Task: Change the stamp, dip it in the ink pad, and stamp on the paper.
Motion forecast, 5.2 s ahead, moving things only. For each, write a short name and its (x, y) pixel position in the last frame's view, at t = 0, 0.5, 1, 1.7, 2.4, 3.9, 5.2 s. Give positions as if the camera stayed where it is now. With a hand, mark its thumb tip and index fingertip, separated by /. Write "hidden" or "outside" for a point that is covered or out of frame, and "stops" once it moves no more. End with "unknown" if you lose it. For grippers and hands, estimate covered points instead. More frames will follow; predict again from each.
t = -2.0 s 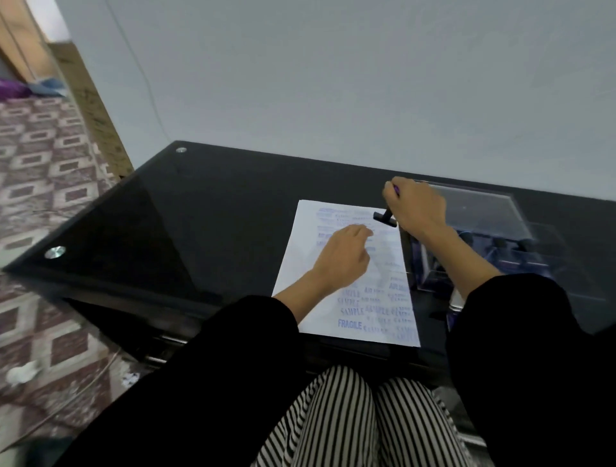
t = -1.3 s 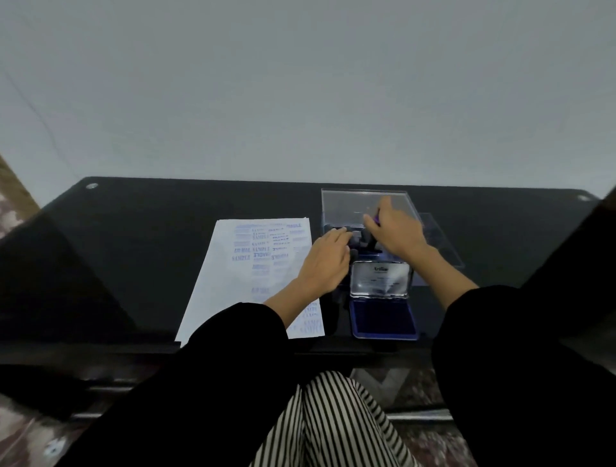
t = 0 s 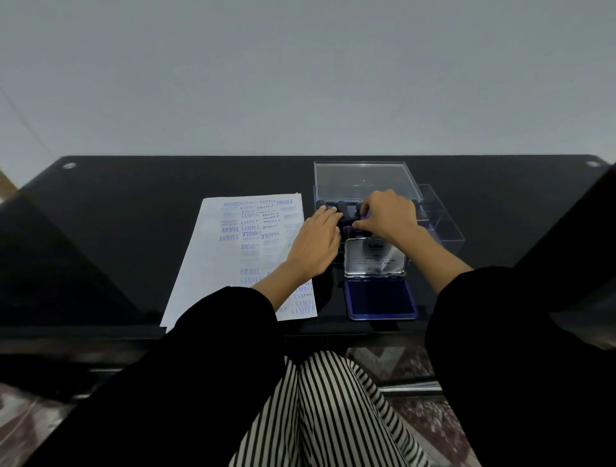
black rubber stamp with purple top: hidden hidden hidden (347, 225) (352, 207) (384, 284) (379, 284)
left hand: (336, 226)/(339, 210) (336, 226)/(338, 211) (336, 226)/(337, 210) (333, 225)/(333, 207) (332, 218)/(334, 193) (340, 298)/(341, 271) (341, 299)/(342, 271)
right hand: (353, 221)/(368, 216) (356, 227)/(364, 217) (356, 223)/(361, 215) (340, 228)/(352, 215) (338, 196)/(353, 179) (379, 285)/(381, 273) (376, 287)/(381, 285)

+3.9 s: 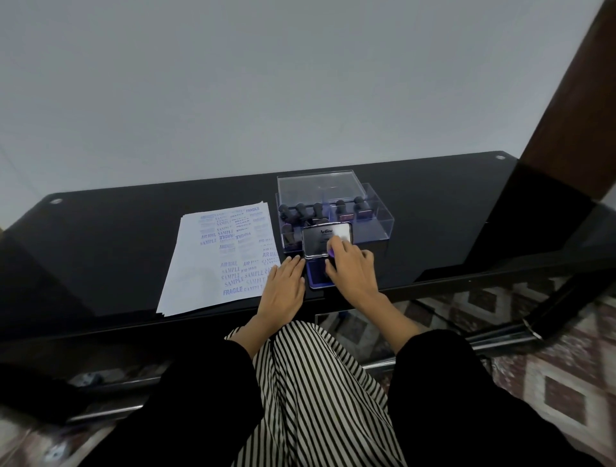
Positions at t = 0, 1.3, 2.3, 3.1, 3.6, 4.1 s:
right hand: (329, 257)/(329, 248) (329, 263)/(332, 259) (327, 245)/(328, 245) (327, 245)/(329, 243) (330, 256)/(332, 254) (331, 258)/(333, 258)

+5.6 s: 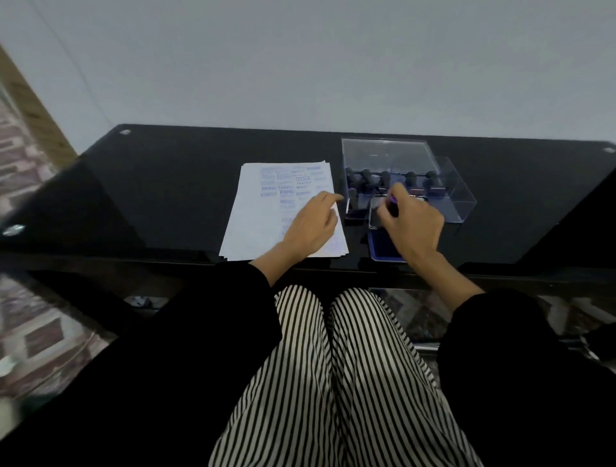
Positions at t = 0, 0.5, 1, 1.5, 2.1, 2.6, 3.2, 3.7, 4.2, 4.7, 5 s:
black rubber stamp with purple top: (392, 208) (291, 165) (272, 183) (269, 188) (267, 190) (271, 186) (267, 189) (270, 186) (266, 191) (268, 187) (270, 187)
left hand: (331, 209)/(340, 196) (247, 166)/(251, 156) (250, 185)/(252, 171) (251, 190)/(252, 176) stops
right hand: (386, 197)/(395, 203) (282, 147)/(291, 155) (264, 171)/(274, 177) (265, 175)/(271, 178) (264, 183)/(270, 186) (267, 177)/(269, 179) (266, 182)/(271, 184) (267, 178)/(269, 180) (264, 186)/(269, 189) (268, 178)/(270, 179) (267, 176)/(269, 178)

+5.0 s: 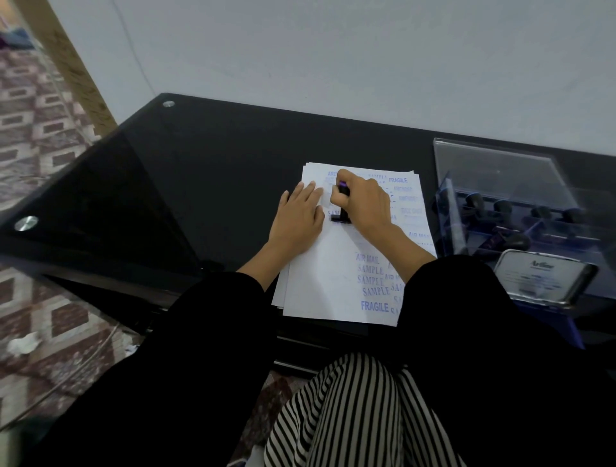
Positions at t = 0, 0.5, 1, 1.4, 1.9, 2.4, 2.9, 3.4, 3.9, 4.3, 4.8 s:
black rubber stamp with purple top: (342, 203) (402, 188) (483, 188) (505, 209) (495, 219) (498, 229) (496, 237) (504, 238) (513, 239) (520, 240) (520, 240)
black rubber stamp with purple top: hidden hidden hidden hidden hidden hidden hidden (477, 228) (471, 225) (537, 191) (581, 307)
left hand: (317, 203)/(319, 183) (323, 186)/(329, 174) (413, 191)/(422, 173) (461, 211)/(470, 189) (460, 217)/(466, 196) (461, 217)/(466, 197) (464, 217)/(466, 197) (464, 217)/(465, 197) (465, 215)/(461, 191) (481, 215)/(484, 194) (515, 319)/(515, 288)
right hand: (340, 188)/(343, 192) (405, 160)/(411, 176) (491, 169)/(499, 177) (505, 192)/(508, 197) (493, 202)/(494, 206) (488, 225)/(510, 212) (488, 234)/(496, 221) (463, 227)/(479, 221) (460, 223)/(471, 217) (535, 185)/(551, 161) (570, 308)/(584, 270)

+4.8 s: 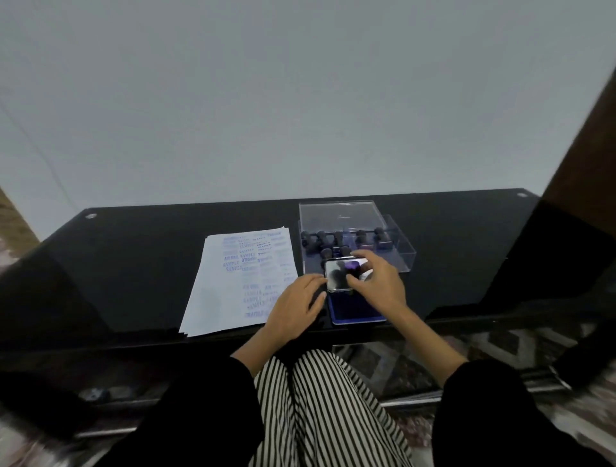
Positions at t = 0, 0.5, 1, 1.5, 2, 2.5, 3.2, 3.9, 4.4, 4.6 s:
black rubber stamp with purple top: (353, 274) (357, 289) (351, 290) (350, 297) (351, 291) (350, 297) (353, 286) (352, 292) (351, 293) (350, 302)
right hand: (346, 276)/(350, 255) (348, 294)/(349, 275) (346, 273)/(352, 276) (348, 297)/(351, 301) (351, 279)/(354, 290) (347, 296)/(353, 300) (351, 272)/(356, 279) (350, 277)/(354, 286) (349, 280)/(352, 288) (345, 299)/(350, 300)

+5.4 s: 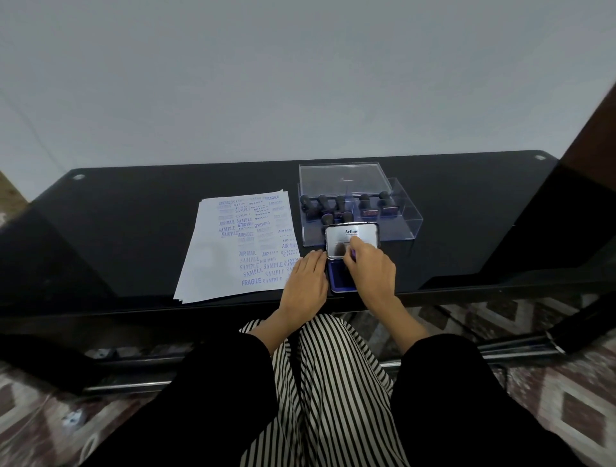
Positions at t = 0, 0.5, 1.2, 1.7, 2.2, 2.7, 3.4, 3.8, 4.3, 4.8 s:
black rubber stamp with purple top: (353, 257) (353, 261) (352, 255) (353, 253) (303, 212) (239, 221) (223, 230) stops
left hand: (324, 270)/(324, 250) (325, 268)/(323, 248) (323, 271)/(324, 248) (325, 270)/(325, 249) (264, 224)/(271, 206) (196, 227)/(197, 211) (201, 237)/(196, 221) stops
right hand: (351, 245)/(355, 253) (350, 251)/(353, 257) (349, 244)/(354, 252) (350, 242)/(356, 251) (301, 195)/(310, 205) (237, 207)/(244, 215) (223, 218)/(227, 224) (223, 217)/(227, 224) (220, 218)/(225, 225) (225, 224)/(225, 223)

